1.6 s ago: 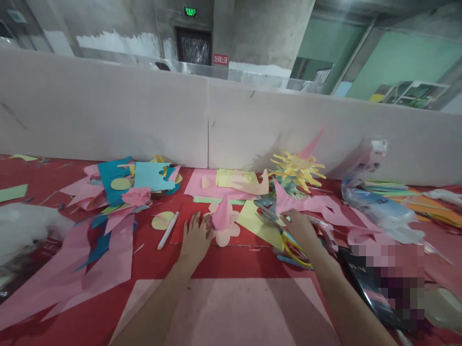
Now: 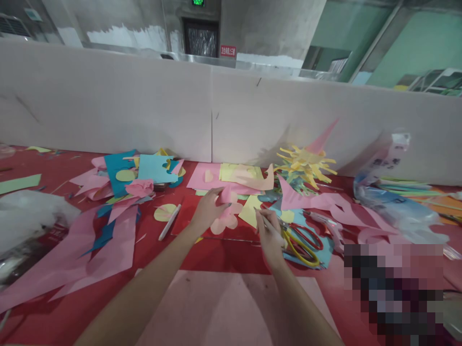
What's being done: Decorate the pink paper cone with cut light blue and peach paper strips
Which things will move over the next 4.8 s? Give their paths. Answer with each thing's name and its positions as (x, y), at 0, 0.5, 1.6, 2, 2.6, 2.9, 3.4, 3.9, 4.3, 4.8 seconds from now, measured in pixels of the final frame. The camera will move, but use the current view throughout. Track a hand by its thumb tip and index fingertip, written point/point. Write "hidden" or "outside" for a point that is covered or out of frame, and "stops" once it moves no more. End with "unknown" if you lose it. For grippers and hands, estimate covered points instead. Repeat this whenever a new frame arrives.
gray-white pen: (272, 229) (253, 223) (264, 199) (270, 219) (251, 183) (240, 182) (237, 184) (239, 183) (240, 183) (228, 189)
peach paper sheet with cutouts: (251, 180) (251, 180) (251, 180) (251, 180) (243, 174) (227, 175) (216, 181) (215, 177) (225, 181) (236, 170)
pink paper cone on flower base: (227, 205) (223, 203) (218, 202) (214, 203) stops
left hand: (228, 202)/(226, 189) (225, 206)/(217, 193) (221, 207)/(210, 185) (227, 215)/(229, 199) (240, 229)/(247, 219) (239, 228)/(248, 219) (222, 217)/(229, 209) (198, 175)/(198, 176) (196, 172)/(196, 177) (201, 174)/(202, 173)
right hand: (260, 214)/(260, 215) (258, 220)/(259, 205) (260, 200)/(267, 198) (265, 211)/(269, 211) (251, 181)/(251, 178) (241, 183)/(236, 177) (237, 184)/(233, 182) (234, 178)/(235, 176) (236, 178)/(236, 182) (230, 188)/(226, 183)

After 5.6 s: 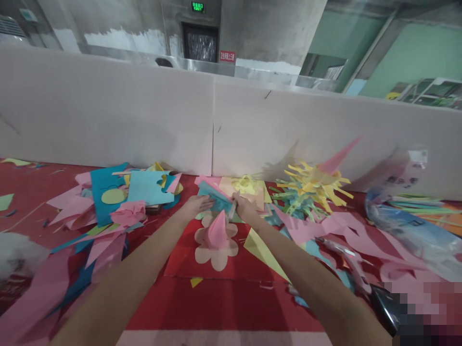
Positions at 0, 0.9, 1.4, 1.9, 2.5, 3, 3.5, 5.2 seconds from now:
light blue paper sheet: (216, 197) (213, 196) (211, 191) (187, 138) (232, 163) (303, 296) (233, 282) outside
gray-white pen: (232, 209) (230, 202) (231, 200) (244, 205) hidden hidden hidden hidden
pink rectangular paper sheet: (212, 182) (217, 183) (209, 194) (202, 204) stops
left hand: (214, 194)/(213, 198) (223, 190)/(216, 195) (218, 187)/(214, 189) (176, 142)/(177, 140) (193, 145)/(215, 148) (215, 252)/(218, 235) unknown
right hand: (234, 203)/(230, 204) (227, 197)/(226, 195) (228, 194)/(227, 194) (243, 205)/(239, 196) (270, 220)/(231, 230) unknown

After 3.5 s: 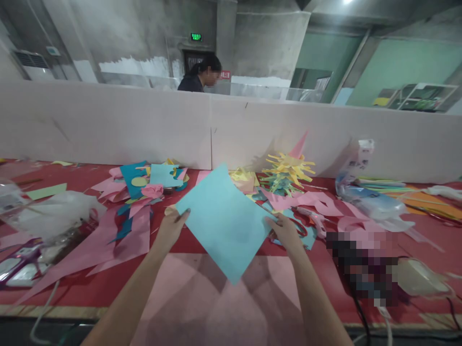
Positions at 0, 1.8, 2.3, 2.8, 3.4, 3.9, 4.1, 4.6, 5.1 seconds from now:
light blue paper sheet: (225, 221) (234, 247) (233, 224) (262, 215) (270, 217) (274, 217) (276, 218) (278, 220) (278, 222)
right hand: (266, 218)/(268, 217) (263, 232)/(259, 216) (272, 218)/(264, 219) (233, 228)/(236, 215) (237, 227)/(245, 213) (236, 225)/(245, 213) (236, 227)/(246, 213) stops

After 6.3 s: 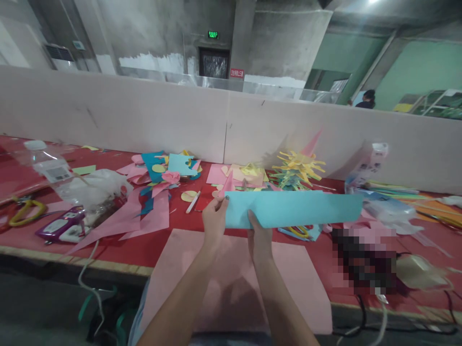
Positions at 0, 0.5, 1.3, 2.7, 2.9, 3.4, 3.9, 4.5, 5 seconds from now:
light blue paper sheet: (290, 209) (291, 210) (292, 210) (295, 203) (295, 202) (295, 198) (292, 197) (291, 197) (269, 199)
left hand: (228, 198)/(230, 201) (228, 199)/(231, 200) (227, 199)/(230, 200) (232, 193)/(234, 193) (233, 192)/(235, 193) (235, 189)/(237, 192) (235, 189)/(237, 192) (234, 189)/(237, 193) (231, 183)/(234, 185)
right hand: (251, 212)/(260, 202) (252, 212)/(261, 202) (252, 213)/(261, 202) (255, 207)/(267, 199) (256, 205)/(265, 198) (256, 202)/(266, 197) (256, 201)/(268, 197) (256, 202)/(266, 198) (239, 217)/(241, 229)

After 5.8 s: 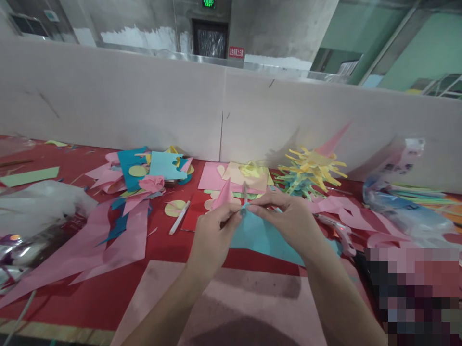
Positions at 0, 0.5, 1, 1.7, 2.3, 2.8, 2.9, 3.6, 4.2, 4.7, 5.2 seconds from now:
light blue paper sheet: (270, 238) (268, 236) (267, 235) (270, 241) (248, 246) (239, 245) (238, 246) (249, 245) (257, 249) (250, 251) (250, 253)
left hand: (242, 212)/(246, 217) (243, 215)/(247, 221) (243, 214)/(245, 220) (232, 190)/(231, 200) (240, 200)/(229, 213) (232, 209)/(225, 222) (235, 212)/(225, 225) unknown
right hand: (250, 206)/(249, 208) (250, 208)/(249, 209) (249, 208)/(248, 211) (266, 178)/(265, 186) (278, 179)/(275, 186) (282, 186)/(278, 192) (282, 186)/(279, 192) (287, 184)/(283, 190) (272, 187)/(273, 195) (269, 189)/(268, 198) (270, 191)/(269, 201)

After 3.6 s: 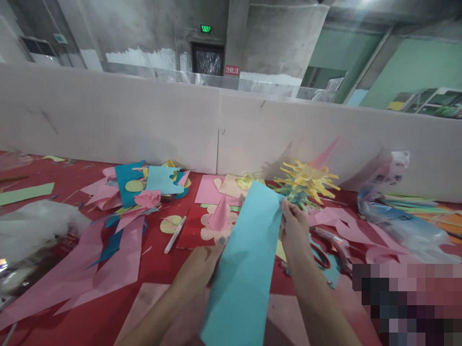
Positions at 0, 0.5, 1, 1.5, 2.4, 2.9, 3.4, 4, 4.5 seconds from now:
light blue paper sheet: (245, 264) (251, 271) (245, 273) (246, 275) (243, 270) (234, 272) (231, 270) (233, 262) (242, 252)
right hand: (281, 200)/(278, 206) (265, 205)/(267, 213) (263, 207)/(263, 215) (264, 209)/(265, 217) (267, 210)/(266, 219) unknown

